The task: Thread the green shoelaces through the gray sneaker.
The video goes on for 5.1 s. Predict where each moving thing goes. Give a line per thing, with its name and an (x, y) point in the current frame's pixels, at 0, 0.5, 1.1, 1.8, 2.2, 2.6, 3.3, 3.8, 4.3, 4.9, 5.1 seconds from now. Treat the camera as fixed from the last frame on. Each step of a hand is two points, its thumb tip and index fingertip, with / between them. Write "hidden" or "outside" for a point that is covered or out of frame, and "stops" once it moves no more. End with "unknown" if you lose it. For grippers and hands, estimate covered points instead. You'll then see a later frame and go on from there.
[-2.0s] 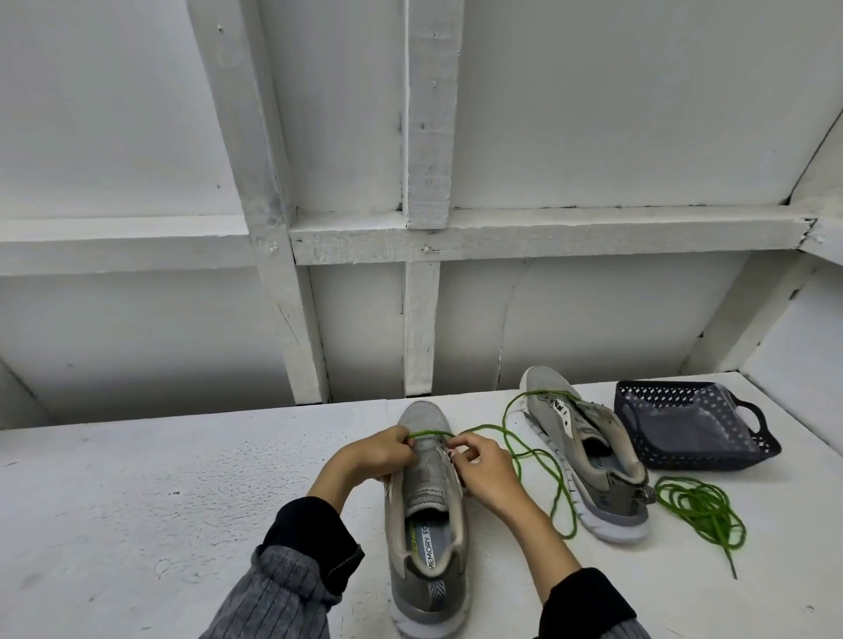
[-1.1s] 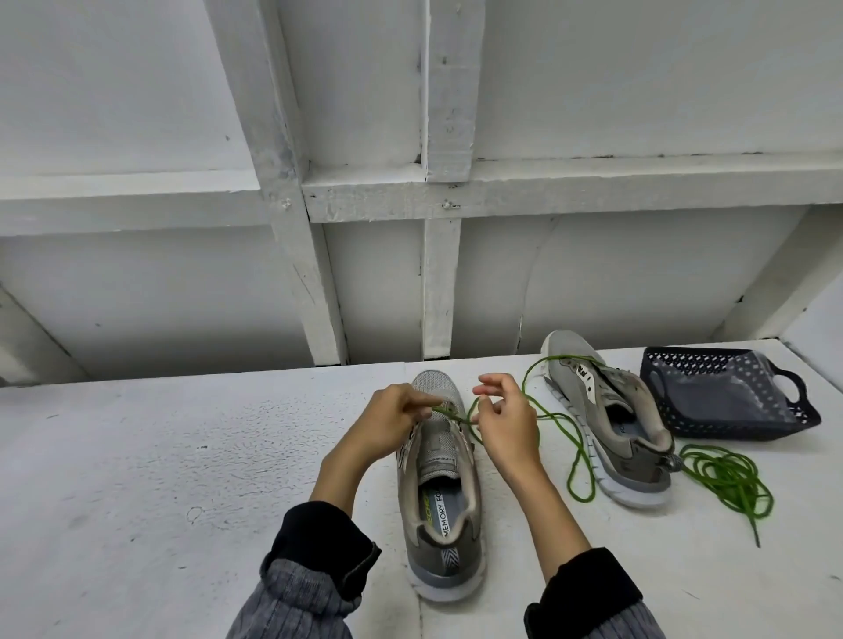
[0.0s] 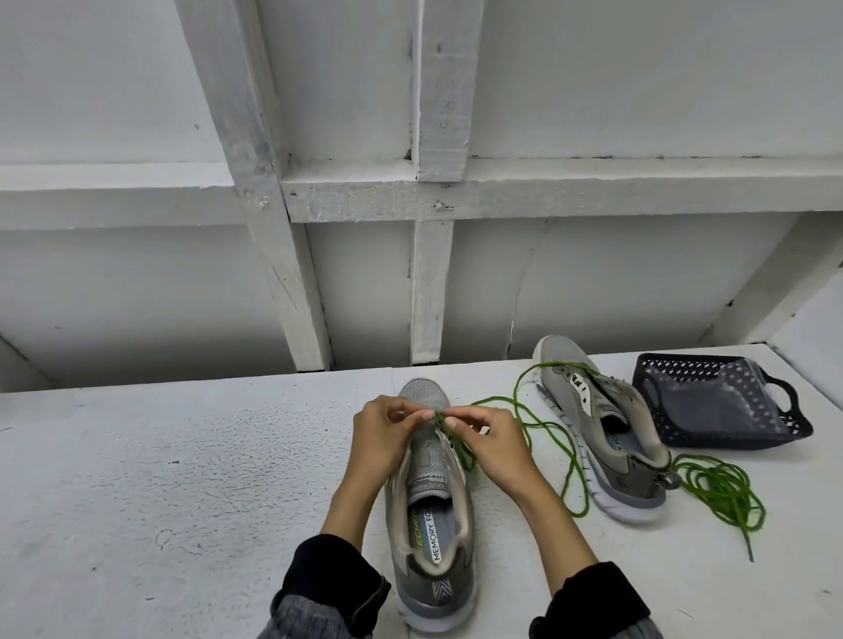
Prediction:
green shoelace: (527, 426) (535, 427) (527, 424) (525, 423) (522, 422) (528, 422) (477, 430) (495, 413) stops
left hand: (430, 411)/(430, 412) (438, 423)/(439, 422) (437, 420)/(437, 414) (431, 419)/(433, 420) (402, 394)/(403, 395) (417, 407)/(416, 397) (416, 415)/(412, 408) (392, 423)/(394, 430) (389, 430)/(395, 437) (388, 423)/(393, 431) (395, 422)/(396, 429)
right hand: (449, 418)/(441, 408) (464, 410)/(455, 407) (459, 412)/(453, 415) (450, 416)/(442, 416) (436, 405)/(427, 395) (441, 391)/(434, 408) (466, 288)/(453, 287) (404, 419)/(401, 415) (406, 414)/(406, 418) (403, 426)/(402, 429) (409, 424)/(413, 428)

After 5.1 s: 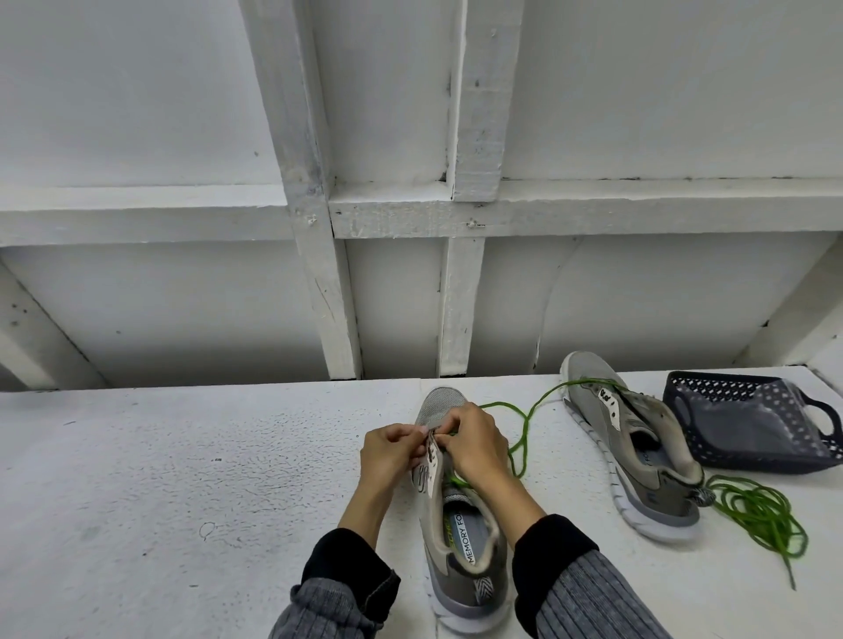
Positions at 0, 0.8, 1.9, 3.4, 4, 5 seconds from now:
green shoelace: (524, 424) (487, 416) (497, 411) (461, 416) (425, 424) (420, 427)
left hand: (424, 429)/(425, 436) (338, 382)/(346, 386) (404, 417)/(410, 423) (416, 423)/(422, 413) (325, 422)/(335, 420) (341, 426)/(345, 424)
right hand: (438, 432)/(442, 436) (472, 417)/(465, 427) (451, 445)/(474, 431) (472, 428)/(461, 419) stops

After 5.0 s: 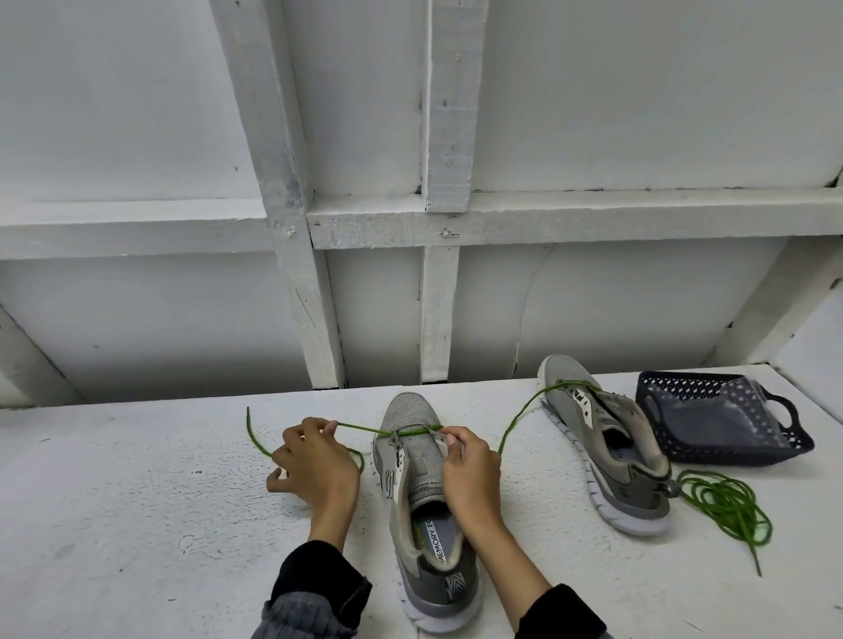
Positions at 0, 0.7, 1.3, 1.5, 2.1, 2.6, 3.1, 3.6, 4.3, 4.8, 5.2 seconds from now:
green shoelace: (402, 432) (420, 428) (421, 430) (423, 429) (433, 421) (421, 418) (405, 430) (405, 425) (402, 430) (393, 432) (395, 436)
left hand: (323, 433)/(327, 431) (417, 420)/(404, 415) (418, 432)/(410, 421) (417, 432)/(411, 423) (406, 407)/(412, 392) (383, 376)/(389, 406) (321, 425)/(334, 435) (349, 397)/(348, 404) (364, 386)/(367, 402) (267, 415)/(248, 416) (258, 431)/(254, 422)
right hand: (453, 436)/(440, 428) (457, 420)/(440, 447) (517, 386)/(517, 393) (511, 372)/(506, 384) (479, 393)/(477, 405) (527, 406)/(515, 413) (544, 447)/(533, 449) (500, 417)/(496, 401) (414, 413)/(412, 413) (410, 424)/(408, 423) (410, 431)/(408, 430)

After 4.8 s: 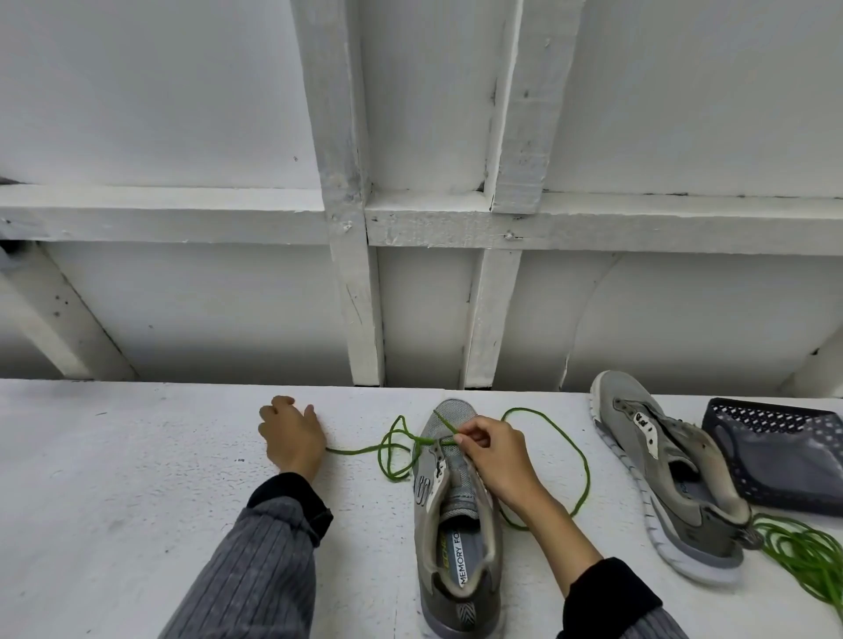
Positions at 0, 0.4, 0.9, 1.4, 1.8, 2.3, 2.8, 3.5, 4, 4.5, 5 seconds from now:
green shoelace: (437, 441) (437, 443) (457, 441) (476, 440) (479, 447) (477, 447) (477, 446) (474, 442) (480, 443) (492, 432) (480, 434)
left hand: (309, 409)/(290, 408) (299, 425)/(296, 415) (413, 399)/(412, 394) (465, 426)/(469, 423) (458, 418)/(461, 417) (473, 433)/(473, 435) (474, 431)/(475, 434) (451, 409)/(461, 435) (465, 403)/(459, 426) (438, 392)/(441, 417) (477, 387)/(474, 411)
right hand: (455, 435)/(453, 433) (454, 441)/(453, 440) (488, 438)/(485, 425) (482, 447)/(501, 443) (504, 435)/(503, 431) (486, 430)/(482, 426) (491, 427)/(486, 427) (534, 404)/(532, 406) (517, 399)/(502, 395) (585, 385)/(576, 401) (503, 383)/(479, 393)

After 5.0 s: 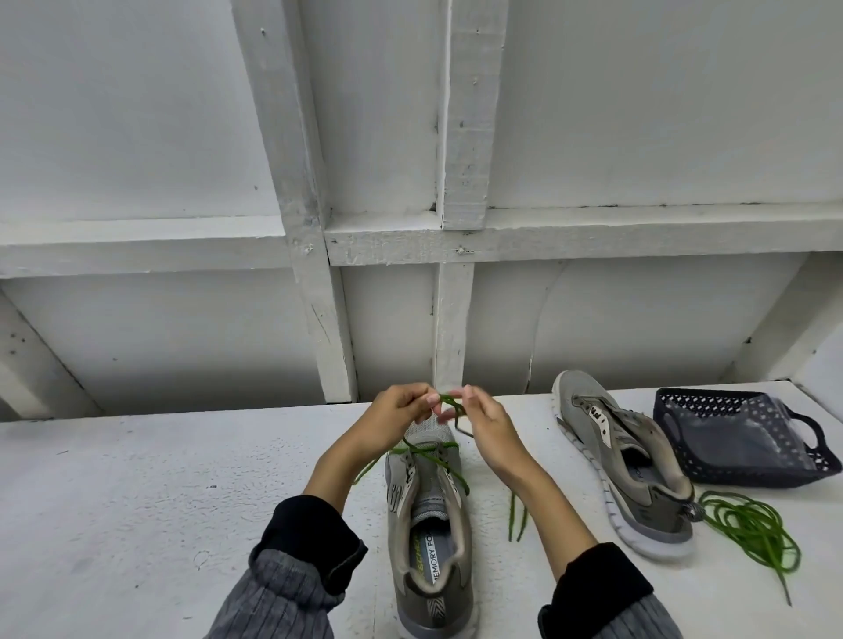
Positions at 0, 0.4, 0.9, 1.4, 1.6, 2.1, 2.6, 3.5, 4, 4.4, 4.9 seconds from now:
green shoelace: (445, 437) (485, 441) (468, 443) (476, 439) (474, 438) (465, 443) (478, 441) (477, 428) (486, 424) (470, 420) (470, 418)
left hand: (439, 392)/(438, 416) (429, 397)/(435, 418) (440, 333)/(453, 345) (411, 376)/(414, 398) (419, 370)/(420, 392) (429, 374)/(430, 398) (429, 374)/(438, 381) (437, 360)/(442, 368) (450, 350)/(459, 355) (411, 345)/(420, 343) (423, 347)/(433, 345)
right hand: (464, 387)/(443, 398) (522, 370)/(516, 390) (497, 385)/(488, 413) (540, 399)/(523, 419) (503, 401)/(495, 395) (486, 367)/(481, 394) (501, 411)/(508, 410) (435, 459)/(443, 429) stops

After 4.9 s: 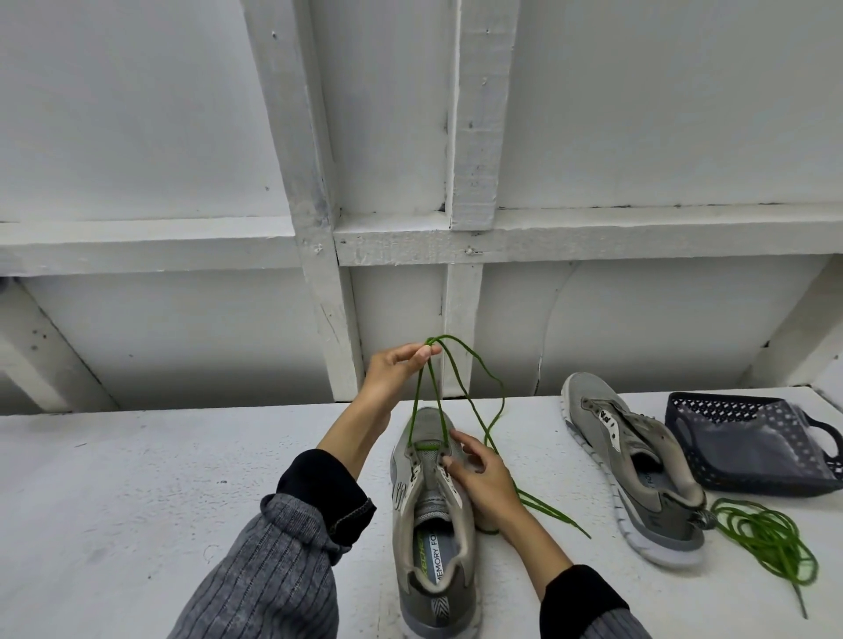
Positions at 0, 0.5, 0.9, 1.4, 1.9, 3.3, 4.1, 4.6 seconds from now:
green shoelace: (477, 419) (463, 423) (462, 453) (459, 451) (455, 445) (443, 446) (436, 443) (431, 445)
left hand: (431, 348)/(441, 346) (373, 307)/(388, 317) (393, 355)/(399, 367) (355, 376)/(370, 397) (380, 427)/(375, 398) (339, 427)/(349, 450) (416, 439)/(421, 428) (415, 437)/(419, 432)
right hand: (441, 458)/(448, 430) (492, 322)/(483, 344) (547, 409)/(549, 399) (456, 411)/(451, 428) (477, 411)/(478, 419) (467, 459)/(466, 464) (450, 438)/(447, 432) (429, 461)/(444, 451)

